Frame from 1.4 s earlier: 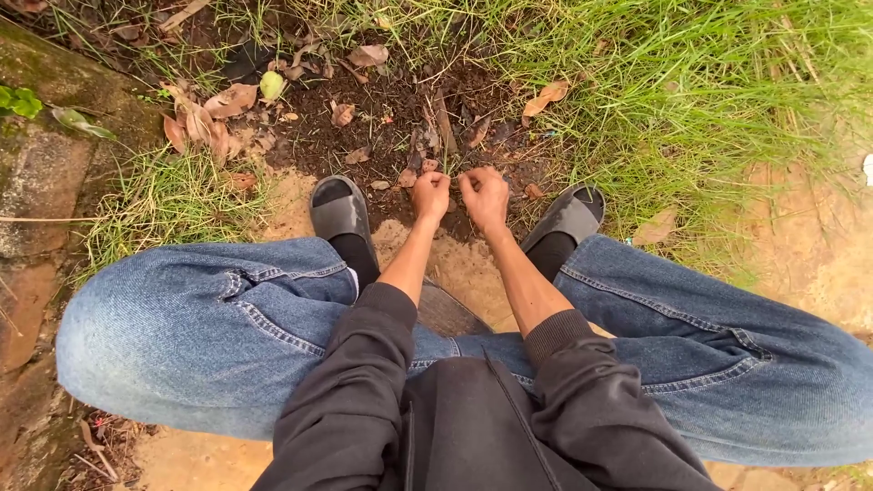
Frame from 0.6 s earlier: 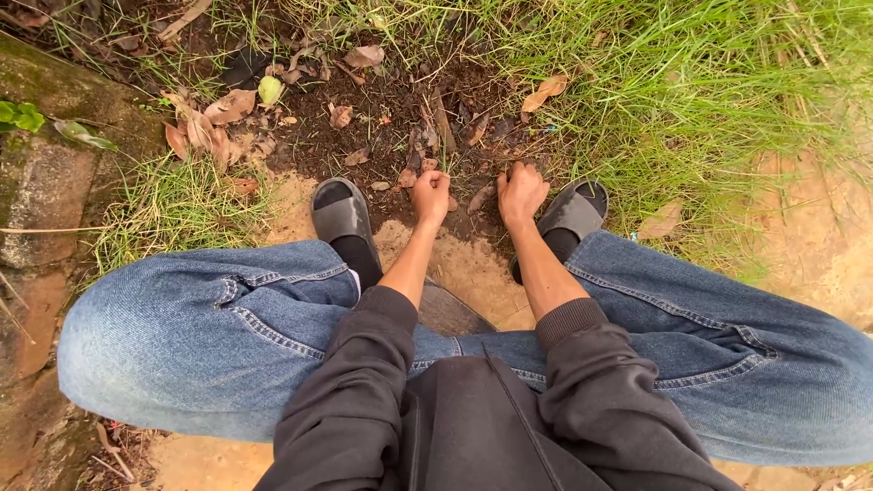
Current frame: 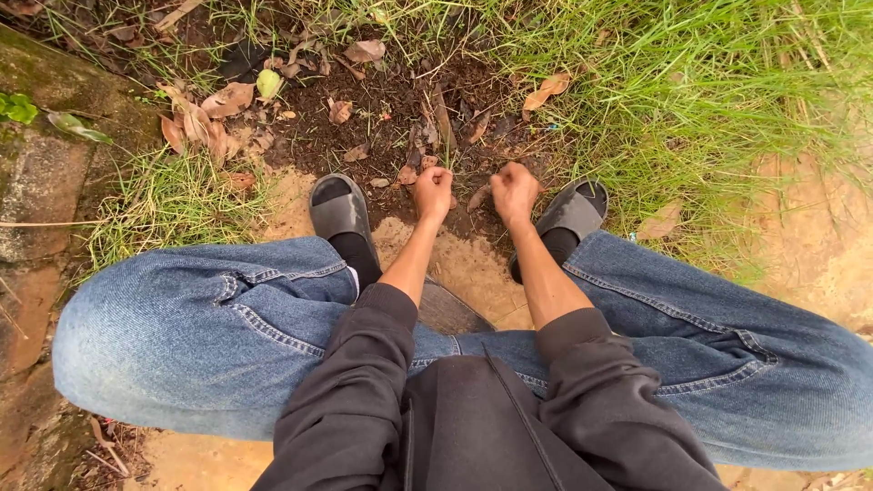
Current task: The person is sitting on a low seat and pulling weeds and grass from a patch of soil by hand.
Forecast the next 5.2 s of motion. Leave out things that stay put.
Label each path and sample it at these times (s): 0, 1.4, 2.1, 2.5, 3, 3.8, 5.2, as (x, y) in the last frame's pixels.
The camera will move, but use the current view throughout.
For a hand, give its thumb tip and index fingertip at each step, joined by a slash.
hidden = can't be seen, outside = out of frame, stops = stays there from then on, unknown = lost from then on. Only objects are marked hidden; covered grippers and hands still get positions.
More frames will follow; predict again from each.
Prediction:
small bunch of grass blades: hidden (462, 159) (463, 155) (466, 153) (438, 140) (450, 152) (441, 146)
left hand: (452, 175)/(453, 175) (463, 175)/(463, 174) (461, 175)/(460, 172) (466, 170)/(464, 169) (441, 153)/(441, 153) (454, 157)/(454, 159) (451, 157)/(449, 159)
right hand: (495, 180)/(497, 180) (514, 158)/(511, 155) (535, 147)/(528, 154) (518, 144)/(512, 151) (454, 139)/(455, 155) (455, 172)/(458, 177) (508, 158)/(511, 160)

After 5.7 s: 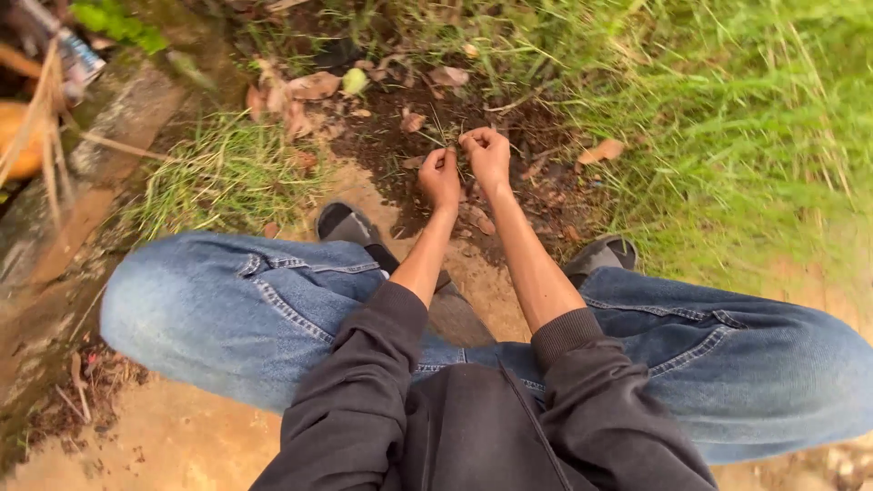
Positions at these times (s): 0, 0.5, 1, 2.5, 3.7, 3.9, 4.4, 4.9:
small bunch of grass blades: (445, 139) (276, 140) hidden hidden hidden hidden hidden hidden
thin weed sprig with roots: hidden hidden hidden hidden hidden hidden (555, 253) (609, 167)
left hand: (453, 149)/(454, 150) (260, 147)/(268, 147) (346, 161)/(358, 148) (536, 210)/(541, 214) (530, 214)/(533, 217) (529, 214)/(531, 217) (532, 215)/(533, 219) (551, 194)/(558, 197)
right hand: (460, 138)/(460, 139) (295, 131)/(287, 131) (386, 147)/(383, 149) (563, 223)/(569, 218) (561, 250)/(562, 245) (558, 247)/(556, 247) (561, 250)/(551, 251) (622, 165)/(621, 171)

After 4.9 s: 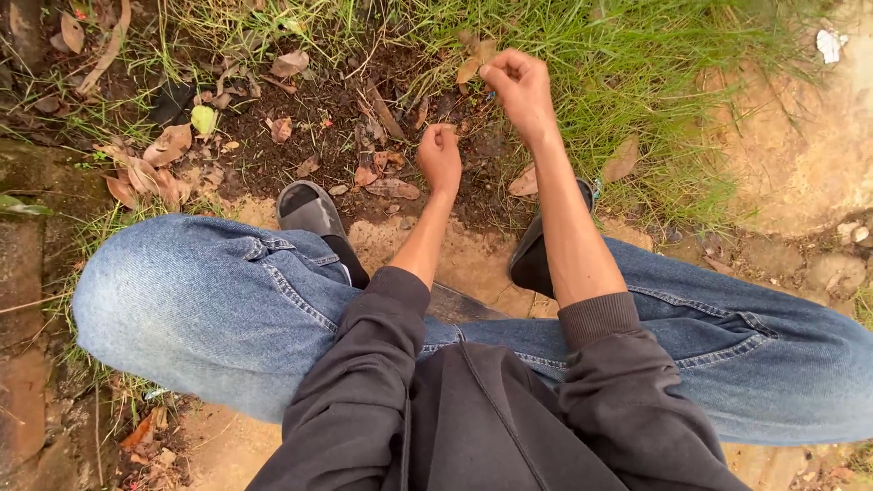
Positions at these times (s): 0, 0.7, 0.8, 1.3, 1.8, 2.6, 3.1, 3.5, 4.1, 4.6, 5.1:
thin weed sprig with roots: (473, 79) (369, 118) (326, 121) (230, 195) (149, 269) hidden hidden hidden hidden hidden hidden
left hand: (446, 131)/(455, 130) (336, 124)/(327, 117) (312, 129)/(308, 127) (231, 208)/(228, 203) (162, 277)/(143, 288) outside (96, 166)/(112, 165) (99, 70)/(105, 82) (181, 124)/(186, 121) (187, 116)/(197, 118) (201, 92)/(210, 90)
right hand: (485, 70)/(486, 78) (384, 115)/(380, 115) (351, 117)/(342, 121) (247, 183)/(243, 191) (146, 249)/(110, 253) outside (156, 28)/(144, 33) (160, 45)/(172, 32) (160, 66)/(165, 52) (165, 67)/(176, 88) (202, 144)/(212, 152)

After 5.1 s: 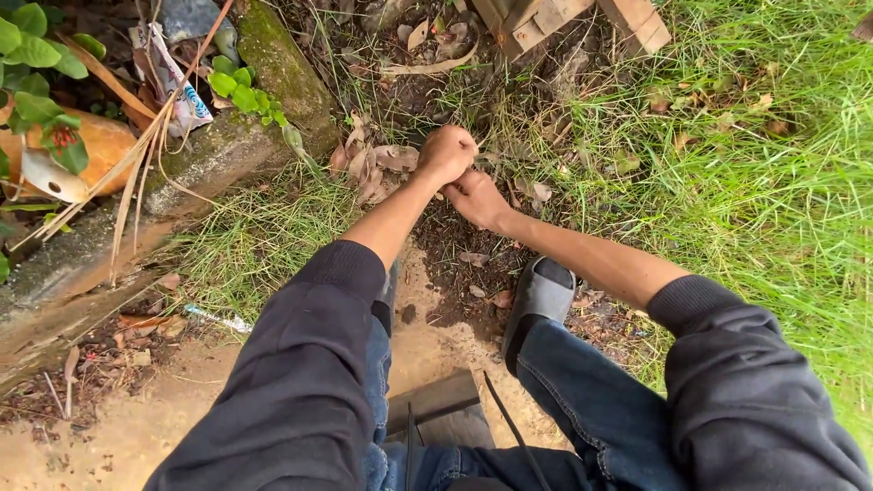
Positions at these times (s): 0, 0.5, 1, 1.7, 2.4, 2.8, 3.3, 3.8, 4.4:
left hand: (476, 153)/(481, 155) (459, 189)/(463, 192) (403, 188)/(412, 185) (407, 167)/(405, 179) (449, 184)/(446, 192) (456, 158)/(457, 158) (443, 172)/(452, 176) (478, 213)/(487, 221) (403, 180)/(409, 178)
right hand: (447, 191)/(443, 197) (468, 165)/(462, 169) (427, 167)/(418, 173) (456, 192)/(452, 178) (449, 216)/(451, 219) (434, 207)/(432, 202) (442, 141)/(443, 148) (475, 164)/(457, 166) (422, 182)/(416, 181)

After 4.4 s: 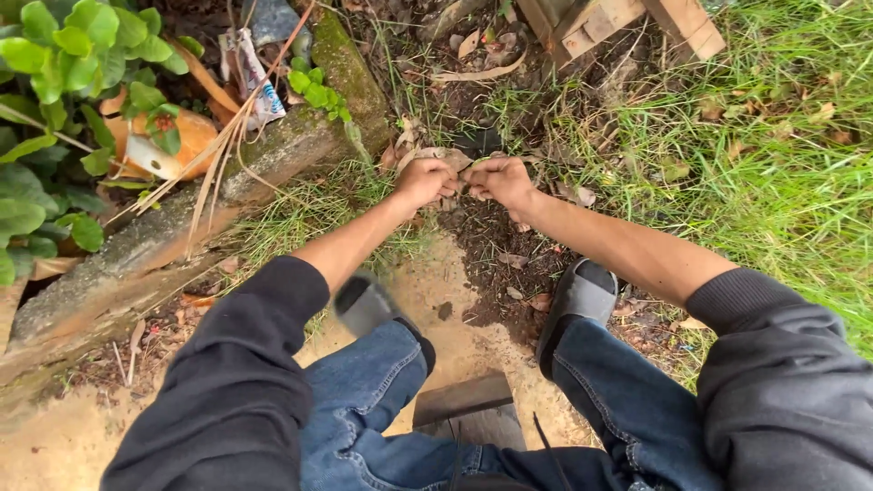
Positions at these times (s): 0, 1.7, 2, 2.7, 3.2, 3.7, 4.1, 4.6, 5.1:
dry palm frond: (231, 134) (231, 134) (256, 148) (501, 139) (404, 195) (482, 217) (414, 214) (461, 238) (464, 234)
left hand: (450, 174)/(455, 173) (349, 233)/(354, 211) (335, 250)/(347, 244) (391, 260)/(393, 252) (396, 274)/(406, 266) (402, 264)/(407, 255) (401, 260)/(404, 256) (405, 256)/(407, 254) (412, 268)/(409, 259)
right hand: (469, 176)/(462, 175) (324, 134)/(292, 144) (280, 109)/(250, 95) (509, 200)/(508, 184) (431, 255)/(413, 252) (471, 290)/(475, 274) (442, 296)/(436, 279) (435, 319)/(440, 305) (446, 285)/(442, 278)

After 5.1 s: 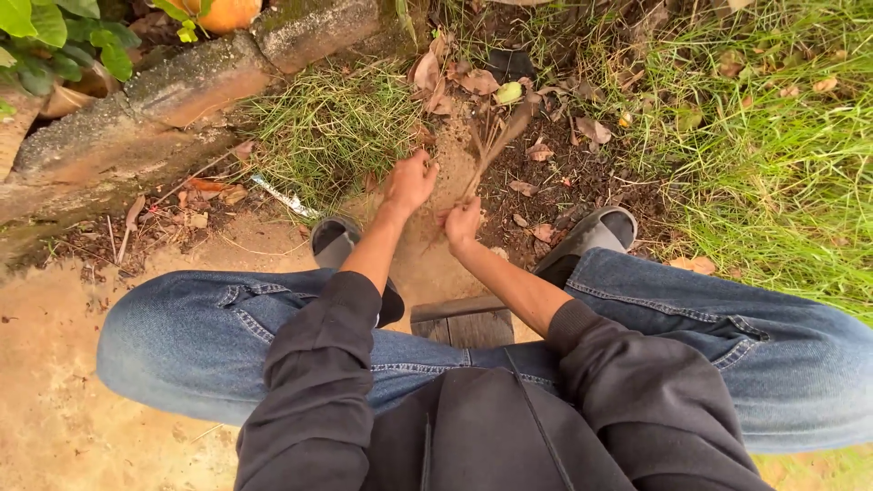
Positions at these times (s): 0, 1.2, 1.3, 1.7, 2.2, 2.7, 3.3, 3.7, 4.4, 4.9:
dry palm frond: (484, 158) (363, 12) outside outside outside stops
left hand: (435, 172)/(432, 165) (333, 65)/(350, 46) (296, 19)/outside outside (416, 71)/(429, 50) (481, 138)/(491, 125) (485, 141)/(493, 136) (471, 150)/(477, 140) (404, 123)/(402, 113) (475, 157)/(479, 155)
right hand: (460, 205)/(456, 199) (405, 164)/(403, 145) (415, 163)/(409, 142) (441, 156)/(430, 150) (461, 145)/(454, 144) (515, 135)/(513, 120) (522, 139)/(519, 135) (509, 143)/(506, 144) (404, 110)/(397, 100) (489, 159)/(484, 156)

